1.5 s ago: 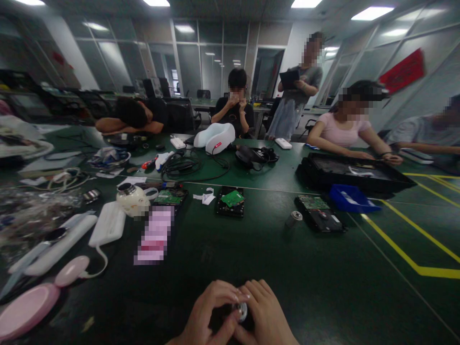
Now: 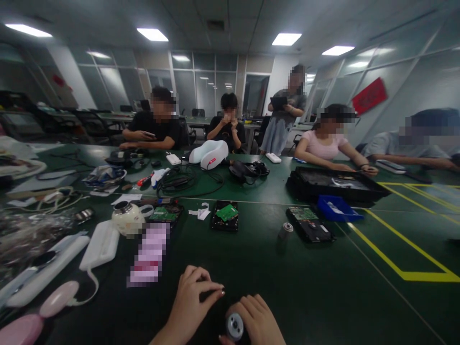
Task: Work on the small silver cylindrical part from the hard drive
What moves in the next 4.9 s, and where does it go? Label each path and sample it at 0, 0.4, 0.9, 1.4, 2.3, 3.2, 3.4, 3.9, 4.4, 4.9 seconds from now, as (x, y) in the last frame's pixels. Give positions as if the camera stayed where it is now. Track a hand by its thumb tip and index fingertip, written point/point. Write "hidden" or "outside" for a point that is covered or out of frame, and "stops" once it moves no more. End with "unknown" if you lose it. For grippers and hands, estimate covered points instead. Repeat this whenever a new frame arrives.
left hand: (222, 291)/(224, 287) (229, 299)/(231, 303) (235, 321)/(239, 326) (236, 326)/(242, 331) (231, 314)/(232, 313) (233, 317)/(235, 314) (233, 323)/(238, 321) (228, 333)/(242, 319) (233, 325)/(242, 319) (218, 297)/(224, 284)
right hand: (218, 343)/(229, 319) (218, 344)/(230, 318) (218, 343)/(233, 325) (225, 342)/(232, 331) (225, 341)/(228, 327) (223, 340)/(227, 326) (227, 343)/(229, 329) outside/(226, 323) (230, 343)/(226, 327) (221, 342)/(227, 325)

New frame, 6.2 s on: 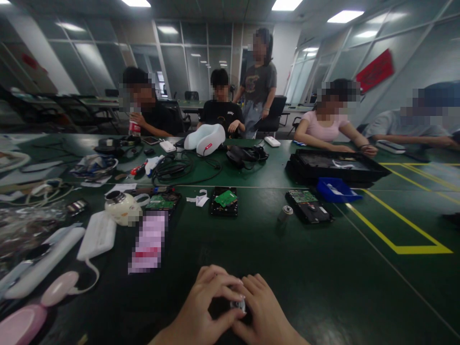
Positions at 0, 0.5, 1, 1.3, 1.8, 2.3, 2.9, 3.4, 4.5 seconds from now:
left hand: (237, 306)/(241, 296) (223, 276)/(228, 270) (227, 280)/(230, 281) (238, 302)/(239, 301) (233, 307)/(243, 303) (218, 282)/(225, 269) (231, 288)/(233, 285) (234, 303)/(240, 301) (234, 295)/(238, 302)

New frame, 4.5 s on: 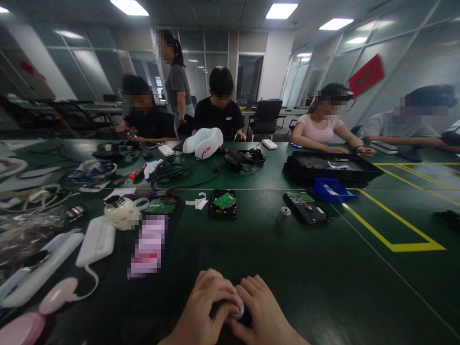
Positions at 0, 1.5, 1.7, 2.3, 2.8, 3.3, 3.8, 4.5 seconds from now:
left hand: (234, 295)/(238, 303) (242, 307)/(241, 300) (243, 311)/(240, 306) (218, 272)/(218, 263) (227, 285)/(226, 281) (234, 306)/(241, 307) (234, 303)/(242, 306) (220, 281)/(222, 265)
right hand: (230, 318)/(234, 309) (229, 325)/(230, 308) (229, 324)/(231, 310) (224, 327)/(229, 308) (225, 326)/(231, 308) (228, 325)/(230, 310) (229, 324)/(231, 312) (224, 326)/(229, 307)

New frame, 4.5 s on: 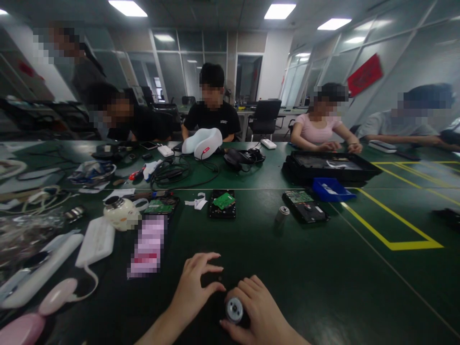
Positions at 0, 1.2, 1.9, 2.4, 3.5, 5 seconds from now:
small silver cylindrical motor: (234, 309) (234, 311) (234, 309) (235, 308) (236, 310) outside
left hand: (219, 281)/(221, 264) (226, 300)/(242, 304) (215, 274)/(212, 252) (225, 292)/(227, 292) (228, 306)/(235, 300) outside/(231, 317)
right hand: (223, 325)/(228, 307) (224, 325)/(227, 306) (223, 325)/(228, 307) (223, 326)/(230, 310) (229, 323)/(231, 310) outside/(235, 330)

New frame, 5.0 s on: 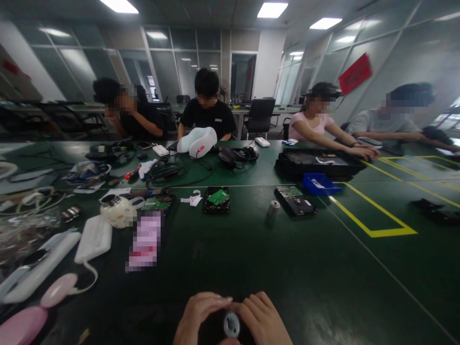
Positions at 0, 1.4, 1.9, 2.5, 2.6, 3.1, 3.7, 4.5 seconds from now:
small silver cylindrical motor: (231, 324) (233, 331) (231, 335) (230, 332) (231, 333) stops
left hand: (233, 341)/(223, 299) (235, 340)/(236, 313) (240, 344)/(239, 317) (232, 341)/(236, 317) (231, 342)/(237, 317) outside/(235, 317) outside/(235, 316) outside/(237, 318)
right hand: (227, 342)/(228, 311) (230, 341)/(230, 328) (232, 340)/(235, 335) (231, 334)/(231, 331) (231, 334)/(232, 335) (240, 344)/(230, 330) (251, 318)/(252, 323) (238, 332)/(231, 336)

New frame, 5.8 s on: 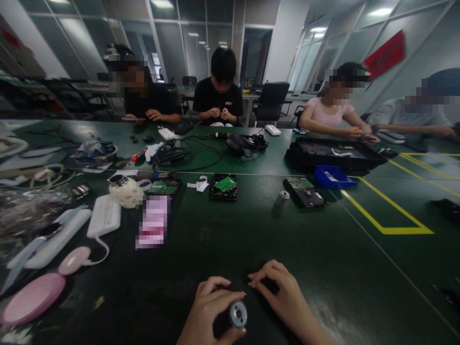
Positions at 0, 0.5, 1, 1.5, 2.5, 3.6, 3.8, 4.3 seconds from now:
left hand: (241, 331)/(246, 295) (245, 328)/(246, 291) (240, 319)/(246, 289) (233, 321)/(247, 292) (234, 319)/(249, 293) (236, 316)/(250, 296) (235, 316)/(250, 296) (232, 318)/(248, 295)
right hand: (254, 281)/(254, 286) (253, 285)/(256, 286) (240, 311)/(243, 314) (250, 314)/(247, 290) (254, 315)/(247, 294) (240, 321)/(245, 313) (250, 319)/(245, 306) (254, 319)/(247, 308)

